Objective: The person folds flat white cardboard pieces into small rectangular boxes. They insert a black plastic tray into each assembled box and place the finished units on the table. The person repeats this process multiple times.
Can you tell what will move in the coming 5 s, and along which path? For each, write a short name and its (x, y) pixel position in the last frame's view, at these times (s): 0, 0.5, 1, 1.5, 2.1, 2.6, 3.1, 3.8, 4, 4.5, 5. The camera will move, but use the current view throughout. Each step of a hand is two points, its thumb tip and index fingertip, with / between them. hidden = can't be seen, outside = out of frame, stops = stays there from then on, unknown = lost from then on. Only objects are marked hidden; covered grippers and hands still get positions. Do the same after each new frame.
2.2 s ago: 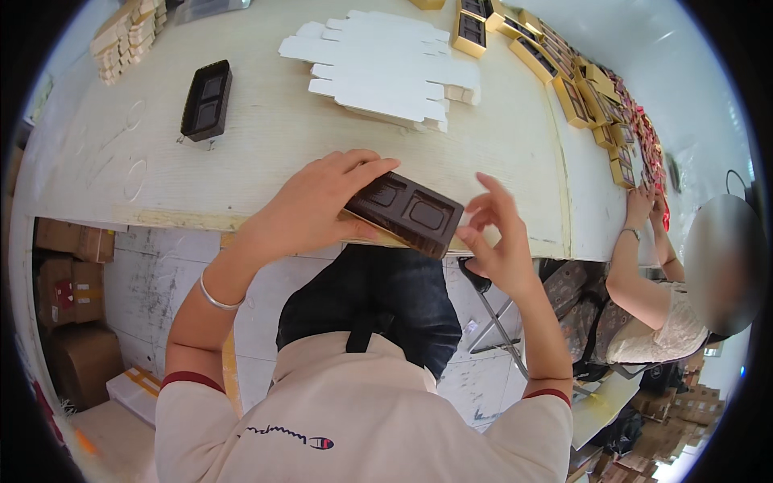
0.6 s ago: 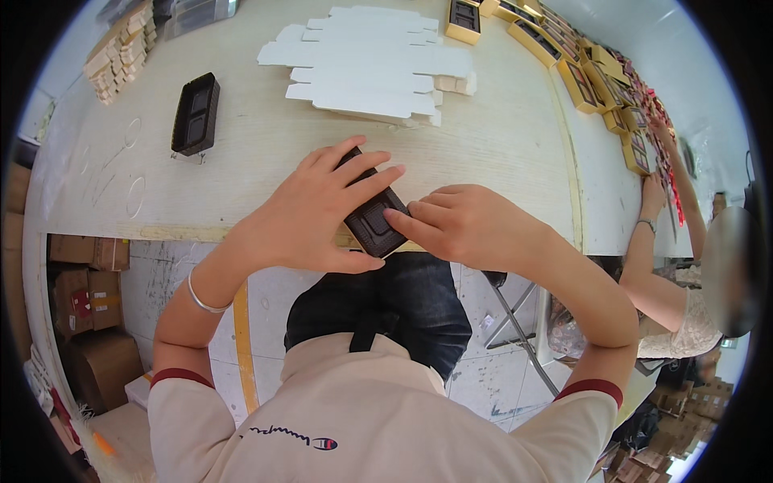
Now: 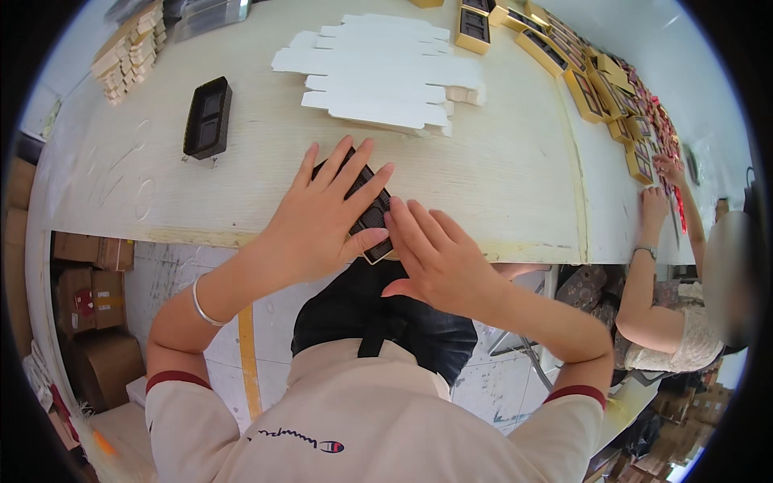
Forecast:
gold cardboard box: (359, 208) (515, 187) (554, 152) (554, 152) (554, 152) (554, 152) (554, 152) (554, 152) (554, 152) hidden hidden
black plastic tray: (360, 203) (526, 177) (565, 148) (565, 148) (565, 148) (565, 148) (565, 148) (565, 148) (565, 148) hidden hidden
white and gold folding box: (377, 70) (377, 70) (371, 63) (431, 216) (409, 206) (407, 201) (396, 256) (411, 212) (401, 208) stops
left hand: (379, 234)/(385, 169) (327, 187)/(327, 147) (349, 107)/(350, 104) (388, 271)/(403, 266) (399, 269)/(397, 253) (417, 262)/(410, 232) (388, 336)/(361, 286) (395, 269)/(396, 250) (394, 253)/(392, 235) (383, 257)/(387, 240) (373, 266)/(384, 247)
right hand: (385, 289)/(392, 224) (540, 223)/(549, 179) (493, 193)/(501, 151) (463, 299)/(486, 282) (440, 267)/(432, 246) (427, 241)/(422, 207) (470, 296)/(450, 283) (443, 272)/(444, 261) (445, 252)/(450, 236) (433, 264)/(432, 242) (431, 270)/(432, 249)

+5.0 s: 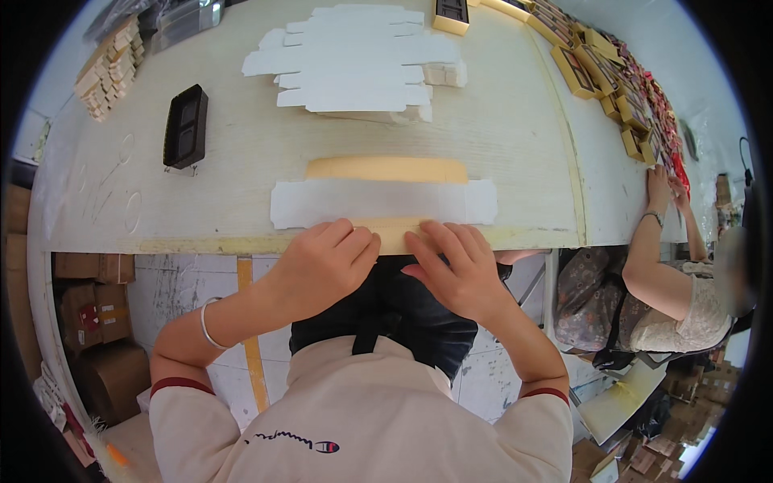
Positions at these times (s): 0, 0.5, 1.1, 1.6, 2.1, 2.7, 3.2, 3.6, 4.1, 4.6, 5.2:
white and gold folding box: (384, 202) (385, 203) (388, 206) (409, 213) (413, 212) (435, 196) (444, 205) (419, 191) (413, 189) (406, 185) (403, 182)
left hand: (360, 261)/(369, 242) (366, 231)/(364, 222) (357, 200)/(387, 174) (373, 277)/(385, 244) (409, 269)/(402, 257) (429, 258)/(437, 232) (404, 273)/(406, 261) (408, 258)/(416, 232) (400, 253)/(396, 232) (403, 246)/(398, 238) (402, 237)/(395, 224)
right hand: (420, 263)/(418, 241) (419, 227)/(419, 219) (400, 260)/(392, 244) (410, 258)/(417, 254) (430, 282)/(420, 253) (435, 262)/(441, 242) (447, 270)/(447, 251) (429, 267)/(429, 246) (434, 243)/(434, 226) (440, 268)/(421, 243) (414, 240)/(410, 221)

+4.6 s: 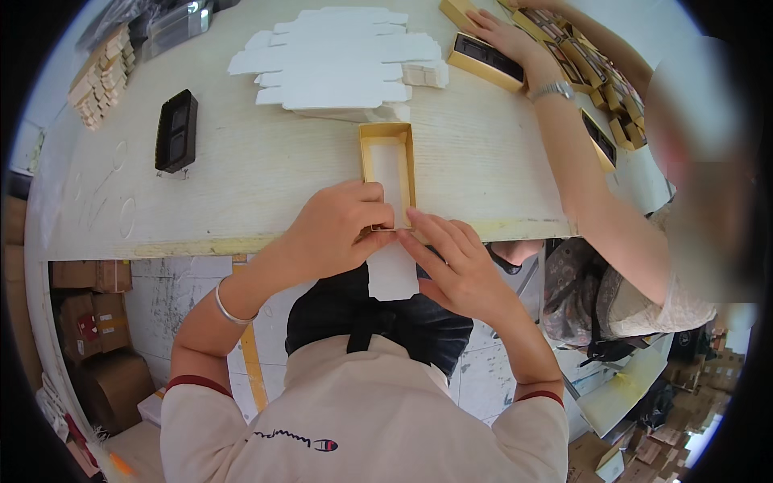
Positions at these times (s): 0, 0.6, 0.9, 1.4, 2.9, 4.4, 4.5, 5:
white and gold folding box: (388, 179) (383, 175) (377, 183) (340, 187) (343, 213) (305, 190) (299, 191) (287, 198)
black plastic tray: (176, 130) (176, 130) (176, 130) (176, 130) (375, 192) (309, 184) (302, 187) (292, 192)
left hand: (387, 239)/(382, 231) (385, 229)/(378, 216) (381, 255)/(378, 234) (345, 224)/(339, 163) (341, 235)/(343, 160) (307, 239)/(340, 176) (297, 240)/(337, 182) (295, 245)/(335, 179)
right hand: (425, 260)/(403, 234) (398, 233)/(393, 214) (401, 243)/(403, 236) (385, 128)/(357, 111) (440, 170)/(441, 199) (361, 224)/(323, 198) (358, 231)/(318, 204) (342, 218)/(305, 209)

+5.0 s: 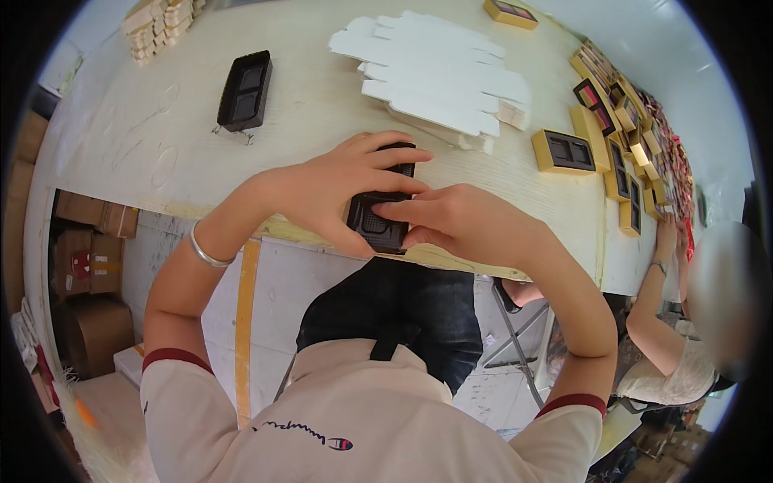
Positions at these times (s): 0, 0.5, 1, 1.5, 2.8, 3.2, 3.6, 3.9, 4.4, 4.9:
white and gold folding box: (380, 205) (373, 201) (408, 242) (617, 127) (619, 150) stops
black plastic tray: (383, 199) (374, 193) (412, 232) hidden (630, 147) (630, 147) (630, 147) (630, 147) (630, 147) hidden
white and gold folding box: (430, 72) (430, 72) (430, 72) (430, 72) (442, 225) (444, 211) (446, 212) (452, 245) (409, 288) (436, 241)
left hand: (361, 251)/(419, 195) (397, 258)/(401, 161) (375, 279)/(373, 190) (255, 141)/(250, 109) (412, 276)/(428, 253) (412, 267)/(422, 254) (430, 251)/(436, 226) (429, 269)/(420, 241) (367, 268)/(379, 269) (404, 237)/(423, 228)
right hand: (418, 236)/(382, 217) (387, 269)/(392, 210) (421, 279)/(436, 230) (586, 150)/(605, 122) (475, 290)/(484, 273) (464, 277)/(469, 256) (465, 243)/(462, 228) (474, 291)/(472, 245) (436, 340)/(440, 337) (429, 261)/(443, 252)

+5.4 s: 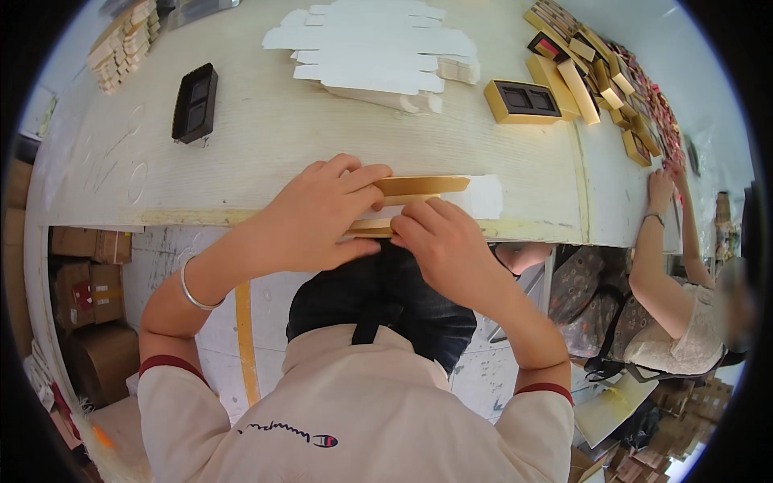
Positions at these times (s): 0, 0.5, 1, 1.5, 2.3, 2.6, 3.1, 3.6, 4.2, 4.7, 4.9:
white and gold folding box: (399, 205) (407, 195) (434, 199) (440, 192) (445, 183) (447, 180) (453, 194) (404, 175) (397, 163) (399, 164) (403, 161)
left hand: (365, 235)/(371, 212) (396, 244)/(389, 209) (380, 266)/(412, 232) (429, 248)/(434, 237) (429, 220)/(441, 201) (436, 237)/(435, 223) (414, 240)/(405, 220) (384, 188)/(399, 174) (395, 226)/(393, 212) (392, 223)/(393, 210) (406, 199)/(413, 177)
right hand: (399, 240)/(400, 233) (444, 201)/(449, 190) (433, 268)/(433, 240) (433, 252)/(448, 235) (442, 241)/(460, 217) (438, 245)/(447, 226) (434, 249)/(436, 240) (440, 244)/(448, 228) (414, 215)/(425, 209) (432, 260)/(413, 228) (416, 218)/(426, 197)

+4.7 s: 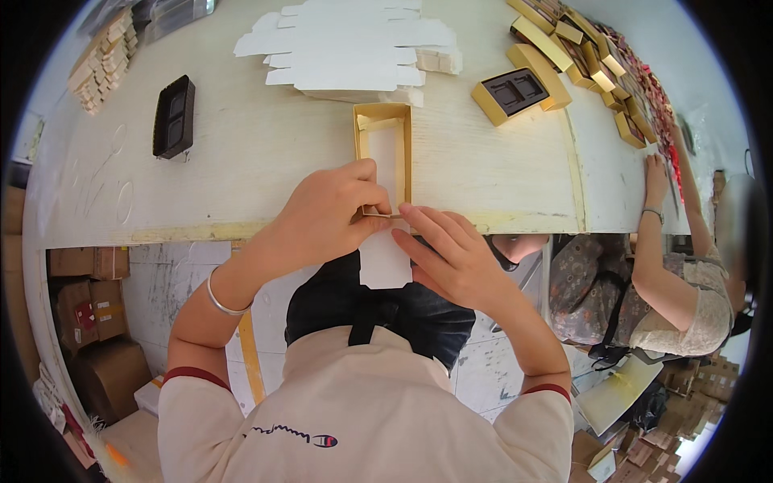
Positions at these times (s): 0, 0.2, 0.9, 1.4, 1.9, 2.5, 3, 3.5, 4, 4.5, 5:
white and gold folding box: (383, 162) (387, 160) (386, 163) (376, 194) (377, 190) (384, 169) (381, 174) (384, 168) (399, 173) (388, 177) (391, 192)
black plastic tray: (174, 116) (174, 116) (174, 116) (174, 116) (174, 116) (174, 116) (174, 116) (174, 116) (179, 114) (445, 131) (418, 185)
left hand: (380, 224)/(379, 211) (389, 201)/(397, 176) (392, 226)/(377, 208) (329, 160)/(336, 146) (333, 220)/(355, 136) (359, 207)/(351, 136) (352, 202)/(345, 132) (345, 206)/(333, 151) (349, 204)/(342, 148) (349, 210)/(344, 135) (360, 220)/(369, 135)
right hand: (423, 259)/(400, 228) (403, 217)/(411, 195) (401, 224)/(407, 219) (391, 258)/(406, 231) (414, 223)/(370, 161) (398, 193)/(404, 141) (386, 202)/(395, 141) (184, 157)/(179, 147) (192, 156)/(192, 146) (525, 152)/(527, 168) (483, 180)/(478, 200)

